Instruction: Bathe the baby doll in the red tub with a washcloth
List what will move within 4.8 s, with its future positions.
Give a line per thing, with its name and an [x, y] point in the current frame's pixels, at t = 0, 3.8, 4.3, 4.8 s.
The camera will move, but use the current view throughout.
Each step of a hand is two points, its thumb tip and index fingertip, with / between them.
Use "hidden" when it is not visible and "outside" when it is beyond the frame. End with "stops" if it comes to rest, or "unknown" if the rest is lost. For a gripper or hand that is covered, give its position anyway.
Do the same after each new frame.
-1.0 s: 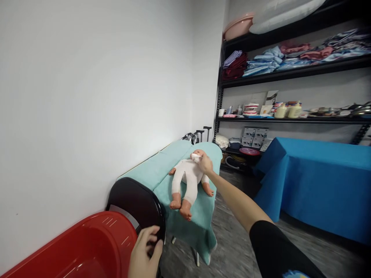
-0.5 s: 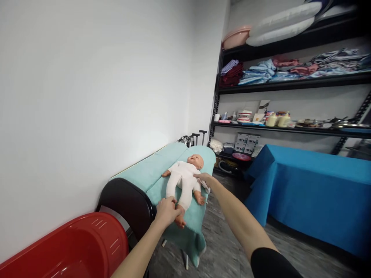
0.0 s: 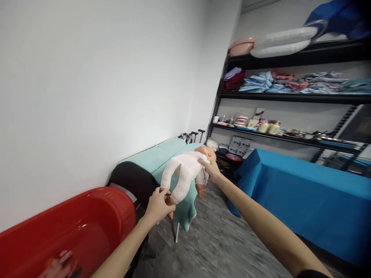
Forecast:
baby doll with white body: [185, 168] outside stops
white washcloth with orange print: [206, 175] outside outside outside
right hand: [197, 160]/[198, 160] outside outside outside

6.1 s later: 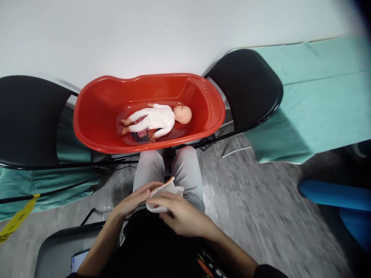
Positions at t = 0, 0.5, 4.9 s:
left hand: [150, 188]/[165, 185] [162, 194]/[166, 191] [147, 174]/[148, 177]
right hand: [163, 216]/[142, 205] [171, 189]/[163, 179] [155, 194]/[159, 180]

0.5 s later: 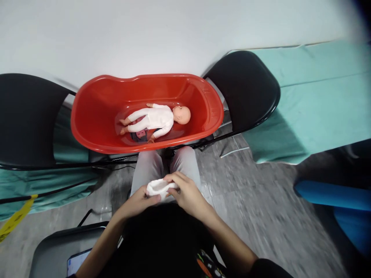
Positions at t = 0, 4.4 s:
left hand: [160, 194]/[164, 191] [145, 175]/[146, 178]
right hand: [169, 189]/[161, 180] [154, 194]/[157, 181]

